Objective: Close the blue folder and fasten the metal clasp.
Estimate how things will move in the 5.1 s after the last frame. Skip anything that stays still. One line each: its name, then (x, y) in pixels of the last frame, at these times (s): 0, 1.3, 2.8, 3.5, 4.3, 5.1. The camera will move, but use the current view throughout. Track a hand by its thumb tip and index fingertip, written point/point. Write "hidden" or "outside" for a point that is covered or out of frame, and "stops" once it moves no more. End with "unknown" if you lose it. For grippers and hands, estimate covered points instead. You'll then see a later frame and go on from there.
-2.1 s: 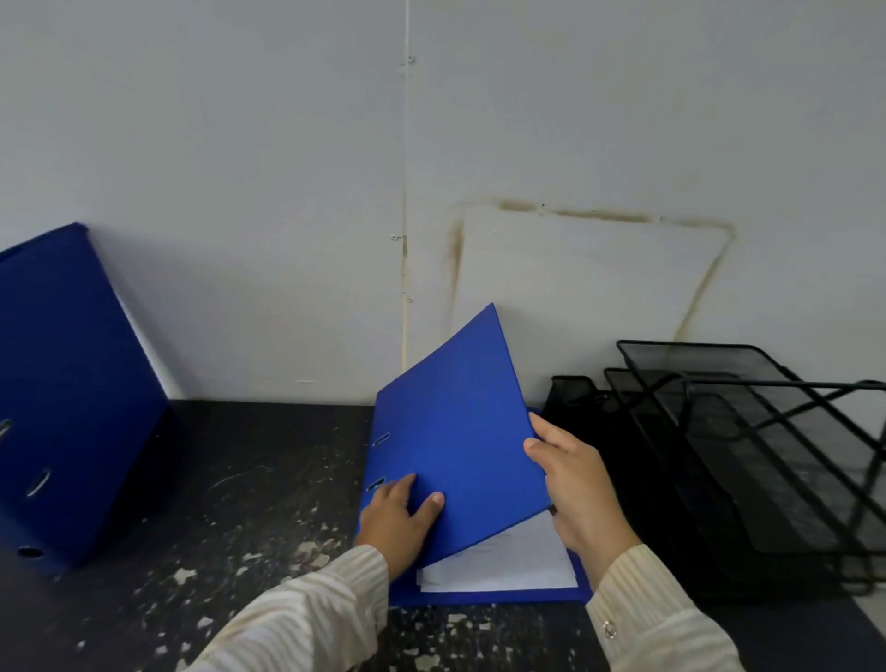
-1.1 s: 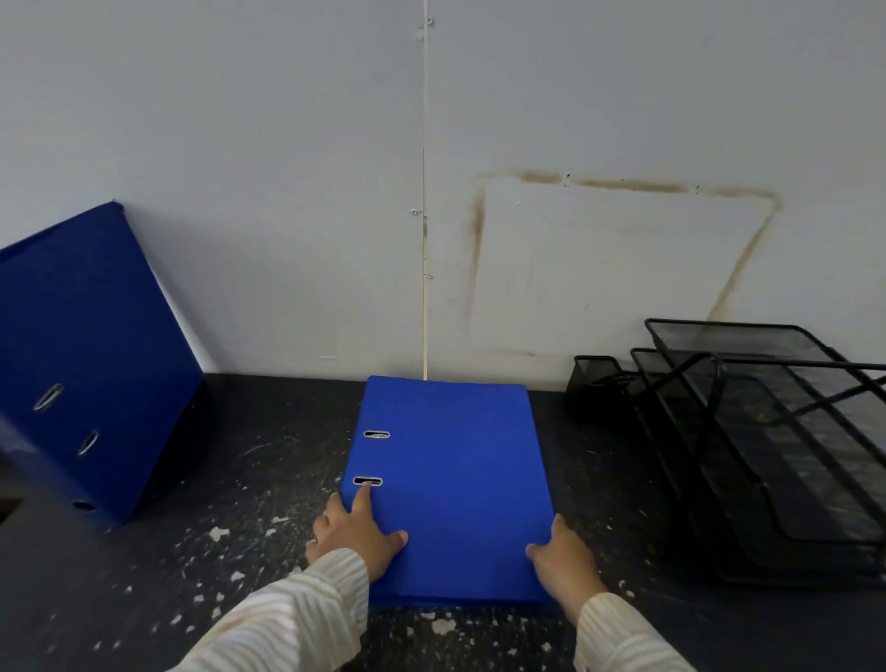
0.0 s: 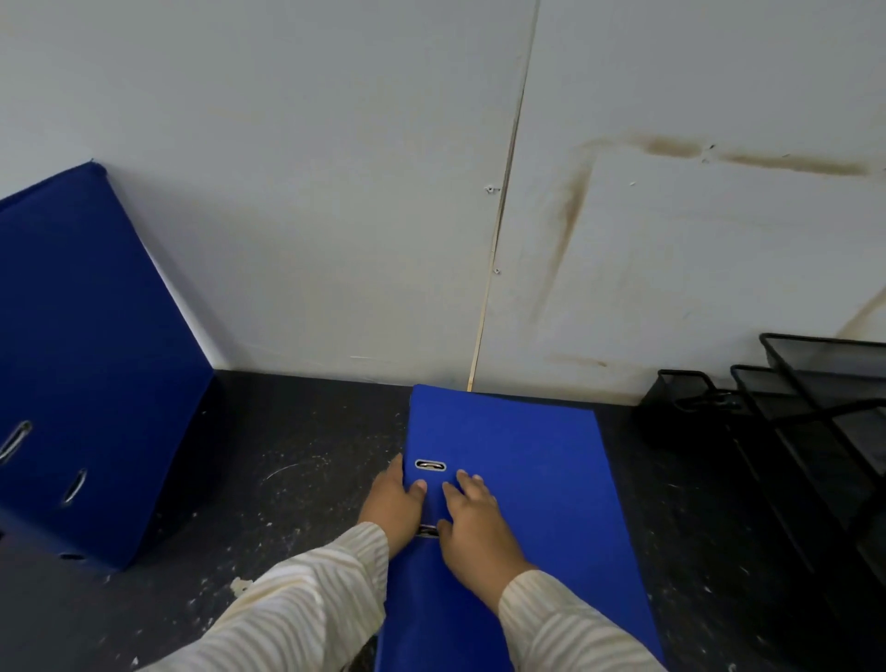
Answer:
left hand: (419, 482)/(419, 459) (432, 449)/(416, 441) (434, 498)/(411, 463) (441, 527)/(400, 466) (438, 532)/(406, 477) (440, 538)/(399, 454)
right hand: (441, 509)/(448, 469) (432, 484)/(439, 444) (452, 554)/(451, 498) (451, 561)/(448, 500) (454, 562)/(444, 504) (443, 507)/(454, 457)

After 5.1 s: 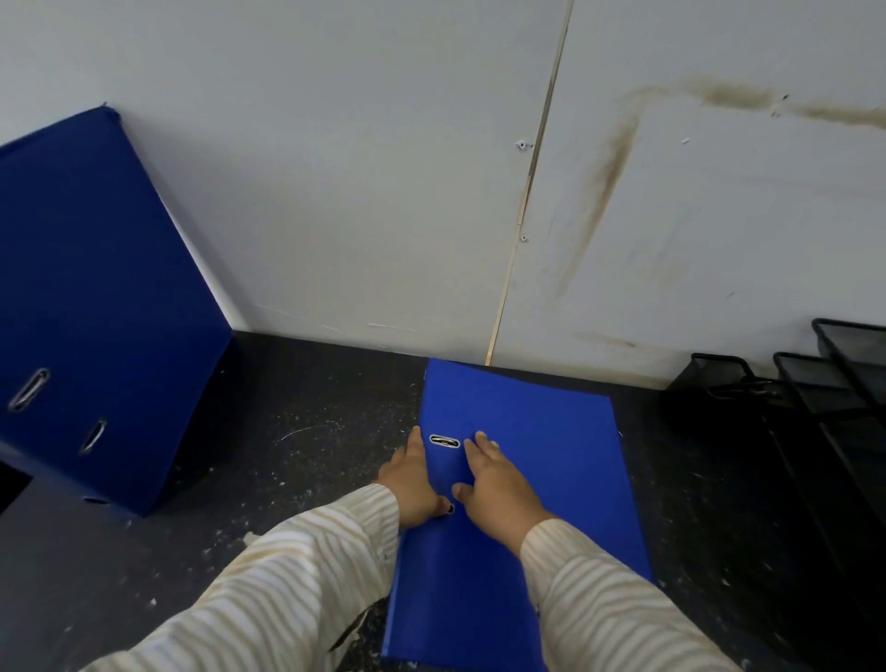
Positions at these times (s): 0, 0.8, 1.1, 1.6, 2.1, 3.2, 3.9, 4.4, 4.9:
left hand: (450, 510)/(412, 424) (456, 433)/(427, 414) (450, 434)/(429, 412) (455, 437)/(418, 412) (454, 435)/(418, 410) (445, 498)/(414, 439) (448, 498)/(414, 451) (443, 428)/(423, 432) (440, 453)/(410, 468)
right hand: (453, 479)/(468, 430) (453, 477)/(463, 427) (453, 476)/(464, 428) (453, 475)/(464, 428) (459, 488)/(462, 444) (457, 528)/(457, 471) (456, 527)/(456, 471) (447, 503)/(460, 444) (454, 504)/(484, 467)

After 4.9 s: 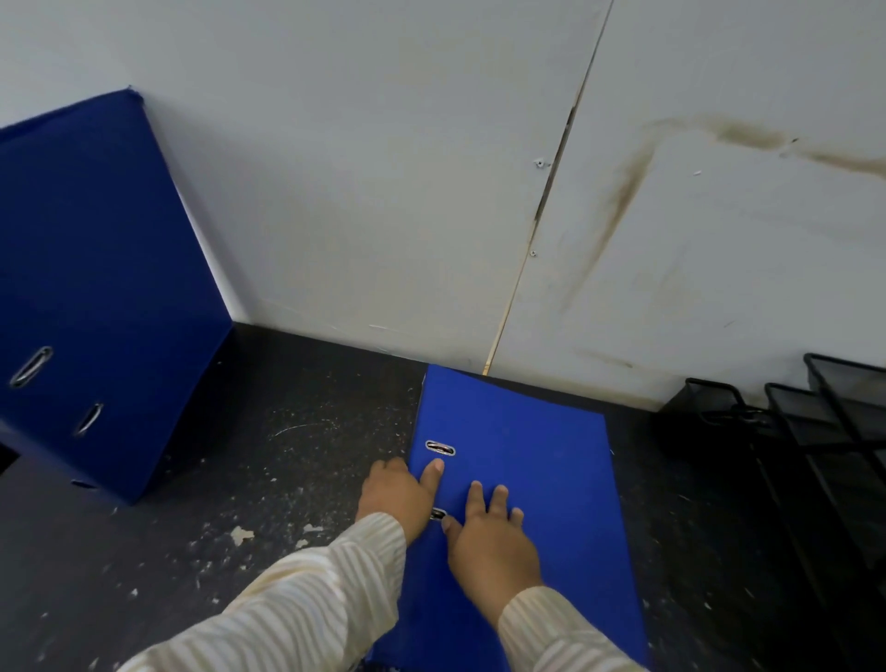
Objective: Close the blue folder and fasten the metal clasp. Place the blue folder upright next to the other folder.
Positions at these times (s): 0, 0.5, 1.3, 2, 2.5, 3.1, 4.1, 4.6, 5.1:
blue binder with white spine label: (512, 513) (511, 514) (515, 545) (517, 518) (556, 621) outside outside outside outside
left hand: (435, 459)/(403, 473) (438, 445)/(429, 476) (428, 501)/(433, 489) (424, 587)/(411, 473) outside/(462, 593) outside outside outside outside/(20, 479)
right hand: (447, 512)/(478, 477) (428, 520)/(473, 479) (396, 573)/(472, 501) (367, 601)/(495, 501) outside/(564, 637) outside outside outside/(277, 600) outside/(45, 447)

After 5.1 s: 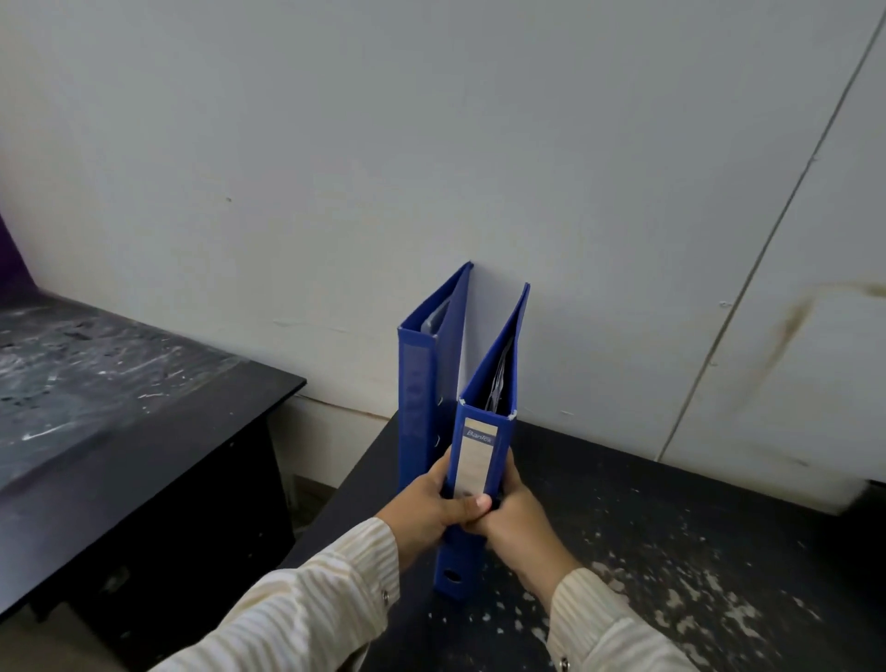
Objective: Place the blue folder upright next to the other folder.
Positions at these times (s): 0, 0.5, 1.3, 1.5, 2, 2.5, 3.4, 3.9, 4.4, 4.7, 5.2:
blue binder with white spine label: (483, 441) (469, 428) (457, 437) (460, 435) (469, 432) (457, 401) (451, 385) (455, 381) (453, 381) (453, 381) (446, 378)
blue binder with plain spine: (429, 374) (429, 374) (429, 374) (429, 374) (431, 388) stops
left hand: (488, 504)/(479, 451) (472, 476)/(458, 426) (452, 411)/(453, 359) (437, 377)/(442, 339) (421, 349)/(419, 312) (425, 344)/(437, 337) (428, 347)/(422, 345) (439, 354)/(414, 347) stops
right hand: (460, 509)/(489, 436) (445, 487)/(469, 426) (455, 418)/(456, 378) (457, 419)/(456, 392) (473, 422)/(470, 397) (462, 390)/(461, 371) (456, 375)/(458, 356) (459, 372)/(465, 352) (456, 371)/(463, 352) (455, 371)/(462, 355) (447, 365)/(455, 353)

